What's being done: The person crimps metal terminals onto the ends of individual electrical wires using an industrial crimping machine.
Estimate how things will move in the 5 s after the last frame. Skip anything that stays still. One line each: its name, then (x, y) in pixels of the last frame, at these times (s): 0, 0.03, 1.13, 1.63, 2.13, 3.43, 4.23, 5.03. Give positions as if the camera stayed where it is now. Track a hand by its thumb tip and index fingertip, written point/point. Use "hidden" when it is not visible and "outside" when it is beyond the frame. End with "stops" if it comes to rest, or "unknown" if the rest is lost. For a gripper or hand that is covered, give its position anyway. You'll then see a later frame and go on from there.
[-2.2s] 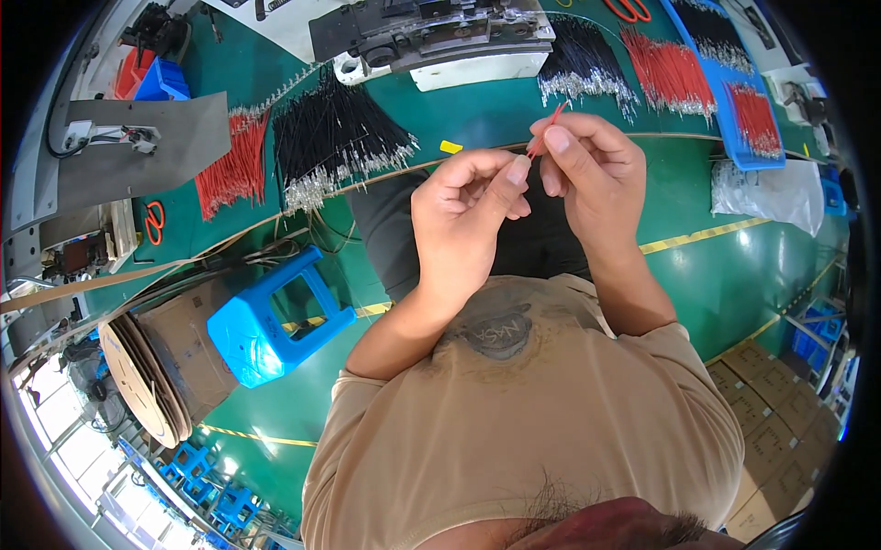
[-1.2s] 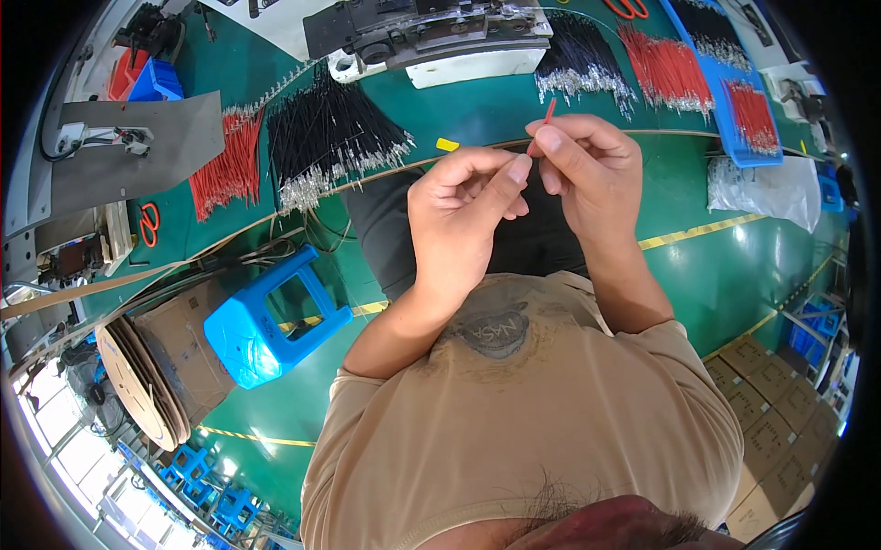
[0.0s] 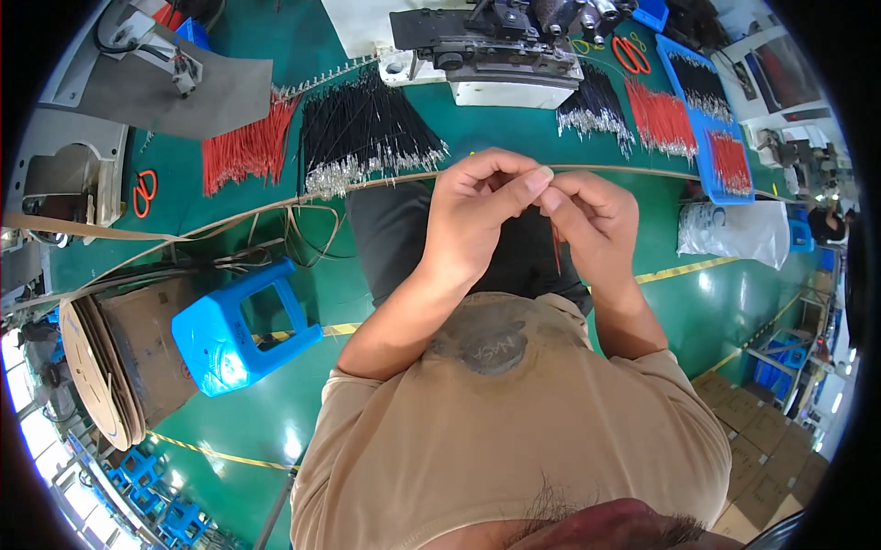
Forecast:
pair of thin red wires: (555, 231) (557, 229) (563, 109) (568, 113) (582, 197) (685, 124) hidden hidden
left hand: (536, 177)/(540, 173) (535, 174)/(540, 168) (538, 161)/(555, 168) (541, 170)/(554, 175) (560, 141)/(561, 139) (349, 158)/(350, 147) (203, 161)/(195, 167) (197, 179)/(196, 169)
right hand: (546, 193)/(539, 195) (546, 189)/(539, 190) (563, 70)/(561, 77) (569, 78)/(563, 81) (573, 162)/(569, 169) (680, 116)/(682, 120) (697, 105)/(694, 108) (718, 126)/(712, 117)

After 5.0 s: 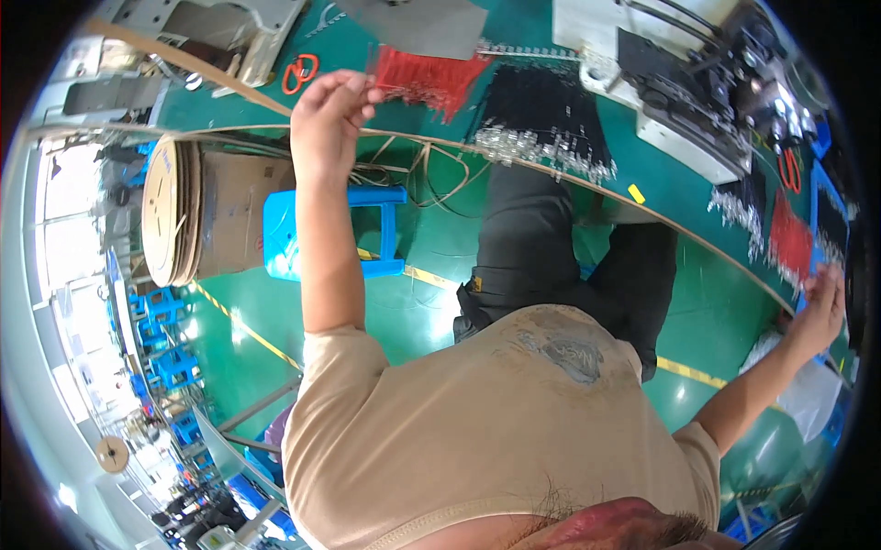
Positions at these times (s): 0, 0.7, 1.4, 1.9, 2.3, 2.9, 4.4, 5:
pair of thin red wires: (383, 89) (659, 217) (694, 231) (692, 237) (692, 240) (694, 243) (669, 280) (721, 196)
left hand: (362, 82)/(363, 73) (652, 217)/(661, 212) (672, 238)/(671, 235) (674, 248)/(676, 243) (673, 255)/(675, 252) (674, 258)/(677, 255) (683, 248)/(685, 243) (686, 177)/(696, 180)
right hand: (826, 273)/(826, 263) (686, 233)/(681, 219) (696, 236)/(697, 229) (701, 239)/(696, 233) (695, 241)/(689, 235) (697, 244)/(691, 238) (678, 264)/(674, 260) (737, 167)/(729, 164)

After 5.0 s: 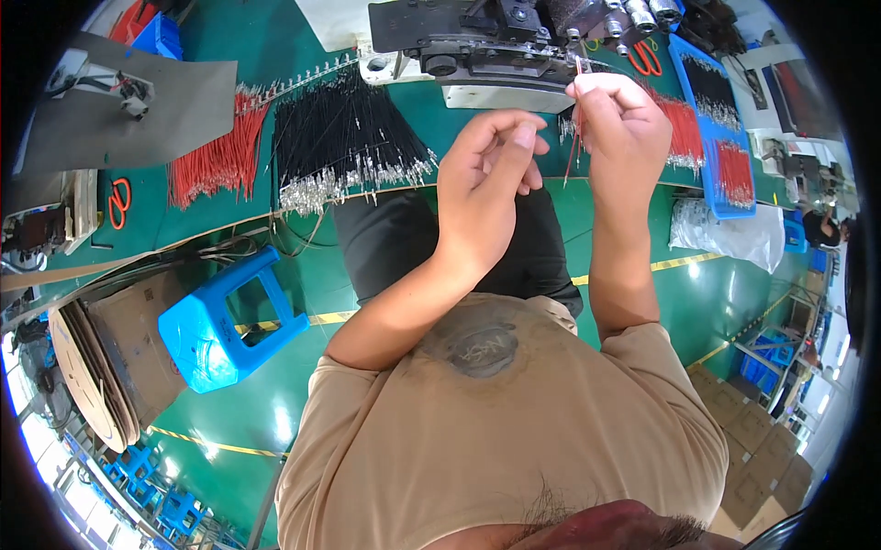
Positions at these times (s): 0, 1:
left hand: (523, 130)/(538, 124) (536, 152)/(552, 151)

